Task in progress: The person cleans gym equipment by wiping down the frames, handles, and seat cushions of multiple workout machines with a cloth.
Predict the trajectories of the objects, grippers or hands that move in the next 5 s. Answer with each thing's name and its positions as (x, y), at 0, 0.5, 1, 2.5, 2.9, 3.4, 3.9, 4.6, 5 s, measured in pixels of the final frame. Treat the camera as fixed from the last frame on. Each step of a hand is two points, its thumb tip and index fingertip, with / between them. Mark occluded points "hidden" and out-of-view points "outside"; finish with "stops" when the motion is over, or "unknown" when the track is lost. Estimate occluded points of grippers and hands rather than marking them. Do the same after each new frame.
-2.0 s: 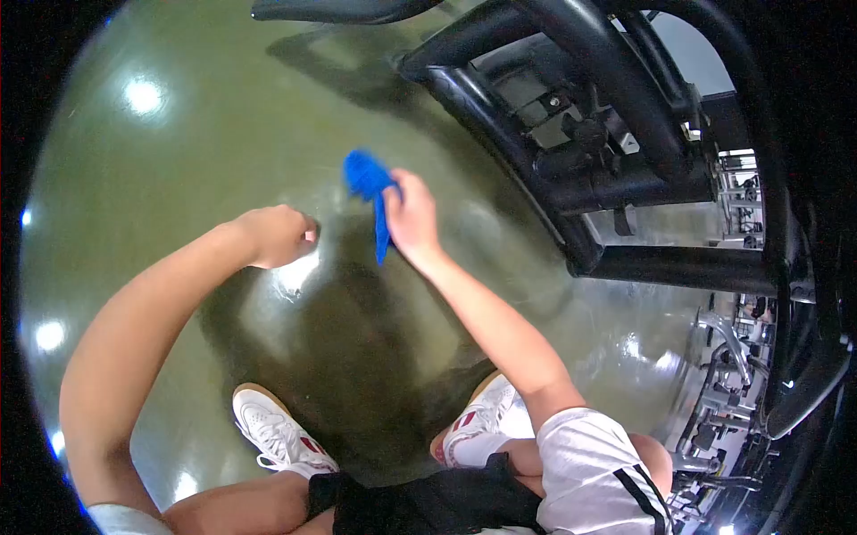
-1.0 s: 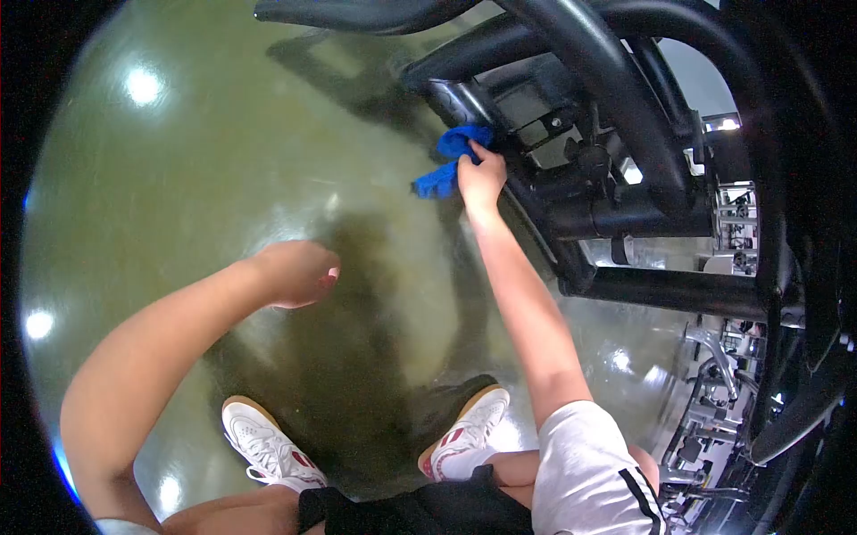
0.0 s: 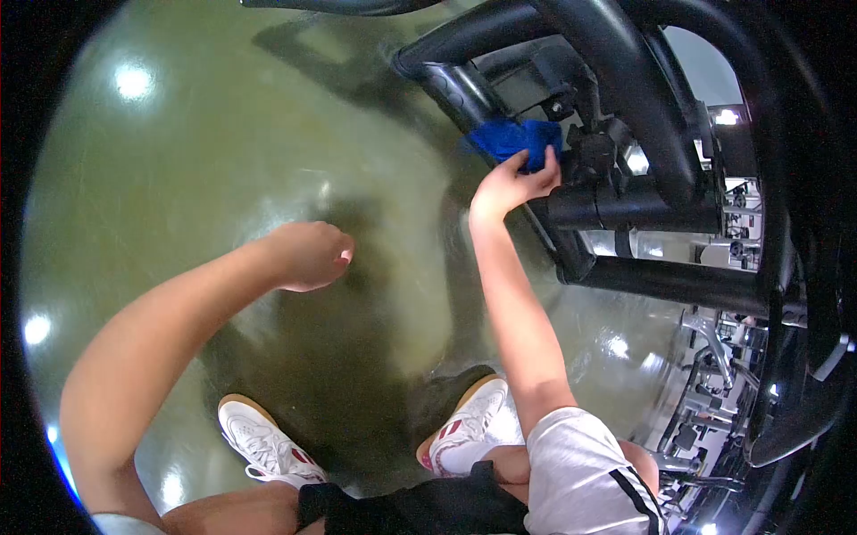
blue cleaning cloth: (517, 139) (533, 133) (426, 171) (309, 135) (375, 46) outside outside hidden hidden
left hand: (338, 263)/(341, 262) (321, 271)/(328, 268) (353, 265)/(354, 266) (280, 100)/(274, 83) (320, 8)/outside outside outside outside outside
right hand: (518, 154)/(548, 144) (508, 144)/(538, 147) (440, 182)/(435, 166) (346, 173)/(358, 121) (464, 74)/(477, 38) outside (661, 33)/(675, 16) unknown

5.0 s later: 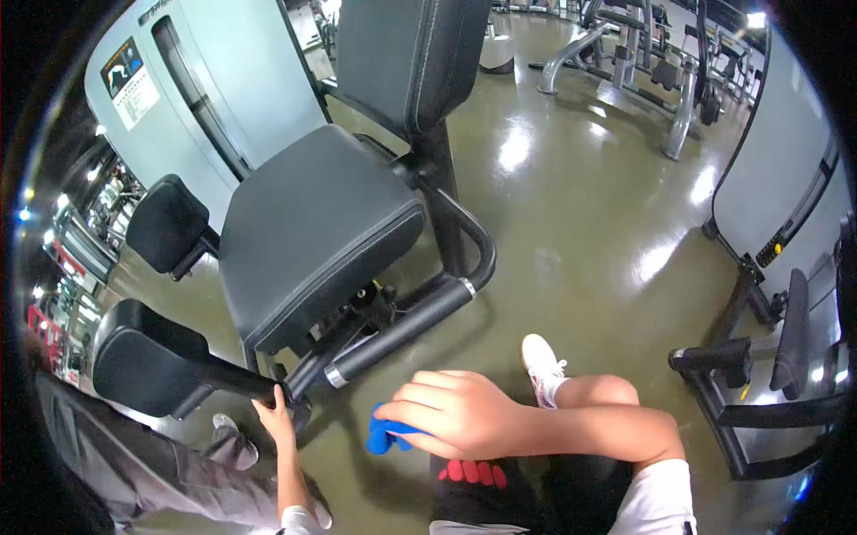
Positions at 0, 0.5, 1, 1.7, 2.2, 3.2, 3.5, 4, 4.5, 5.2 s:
blue cleaning cloth: (388, 431) (344, 434) (506, 501) (632, 455) (680, 500) (475, 377) (360, 288) (360, 350) (426, 350) (389, 329)
left hand: (276, 387)/(257, 385) (336, 377)/(323, 371) (364, 329)/(356, 340) (359, 330)/(355, 334) (374, 339)/(362, 348) unknown
right hand: (409, 442)/(388, 414) (368, 447)/(365, 431) (501, 507)/(498, 494) (644, 431)/(652, 433) (706, 478)/(701, 486) unknown

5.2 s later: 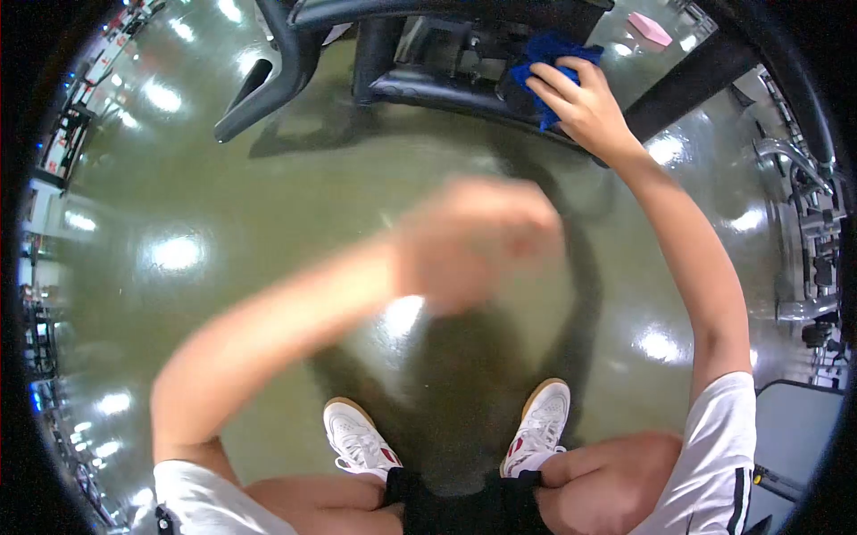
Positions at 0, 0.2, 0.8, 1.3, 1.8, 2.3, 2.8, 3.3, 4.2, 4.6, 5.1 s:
blue cleaning cloth: (552, 74) (566, 85) (573, 89) (570, 91) (572, 91) (571, 93) (571, 94) (570, 95) (570, 96) (574, 107) outside
left hand: (531, 254)/(528, 243) (638, 453)/(634, 438) (666, 443)/(658, 418) (667, 441)/(651, 426) (669, 438)/(644, 420) (658, 450)/(646, 427) (657, 456)/(643, 433) (659, 455)/(650, 426) (659, 453)/(647, 428) (659, 448)/(647, 424) (583, 445)/(590, 421)
right hand: (560, 103)/(535, 79) (584, 102)/(575, 66) (580, 100)/(593, 81) (579, 103)/(591, 83) (580, 101)/(590, 83) (578, 103)/(591, 83) (578, 102)/(589, 84) (577, 103)/(589, 86) (576, 103)/(590, 85) (579, 107)/(591, 96) outside

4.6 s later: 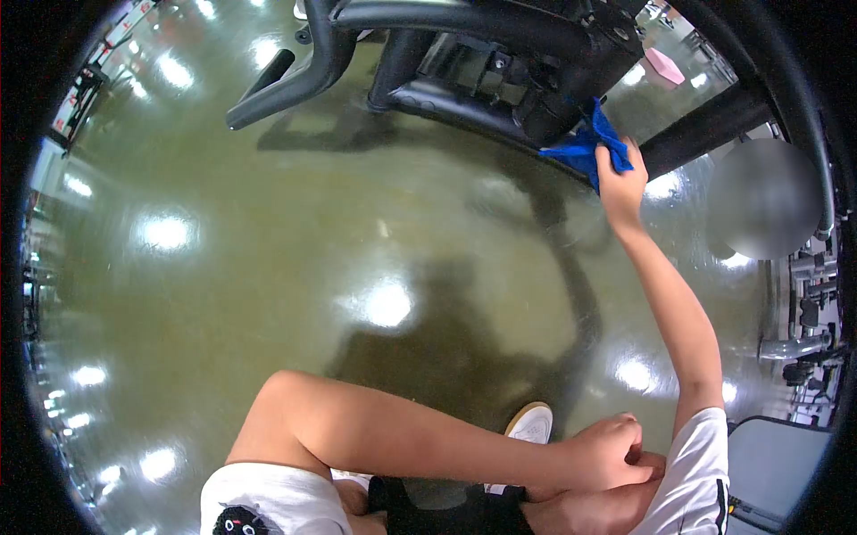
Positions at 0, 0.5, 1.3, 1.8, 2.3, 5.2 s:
blue cleaning cloth: (593, 144) (594, 26) (562, 82) (549, 130) (615, 211) hidden
left hand: (644, 472)/(633, 450) (574, 467)/(582, 445) (455, 23)/outside (462, 26)/outside (427, 22)/outside unknown
right hand: (598, 145)/(610, 136) (599, 28)/(611, 1) (561, 79)/(555, 54) (557, 164)/(541, 139) (632, 218)/(631, 201) unknown

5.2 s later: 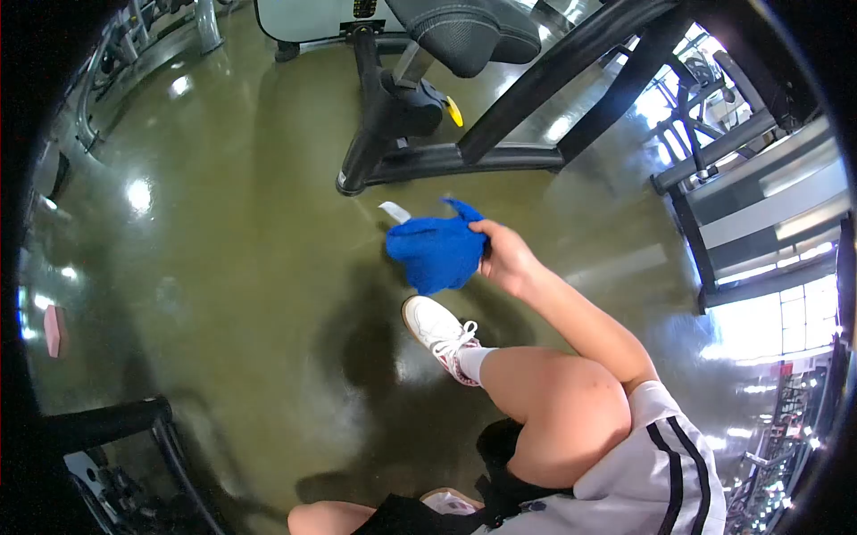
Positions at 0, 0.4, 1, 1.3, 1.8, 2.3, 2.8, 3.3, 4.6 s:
blue cleaning cloth: hidden (442, 262) (430, 295) (435, 321) (417, 296) (470, 221) (443, 144) (430, 147) (373, 147)

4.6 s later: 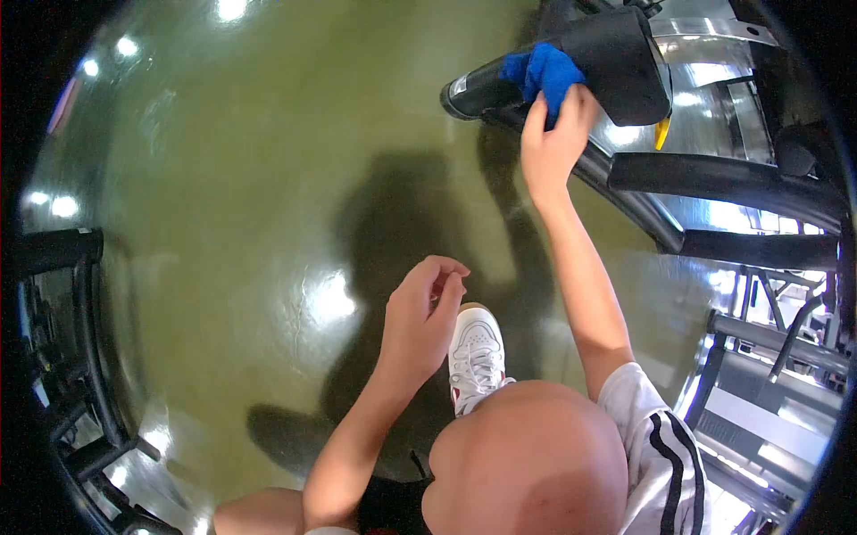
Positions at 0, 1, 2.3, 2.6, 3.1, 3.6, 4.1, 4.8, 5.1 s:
blue cleaning cloth: (546, 78) (346, 182) hidden hidden hidden hidden hidden hidden hidden
left hand: (456, 276)/(462, 275) (302, 269)/(273, 248) unknown
right hand: (537, 99)/(556, 83) (389, 168)/(348, 133) unknown

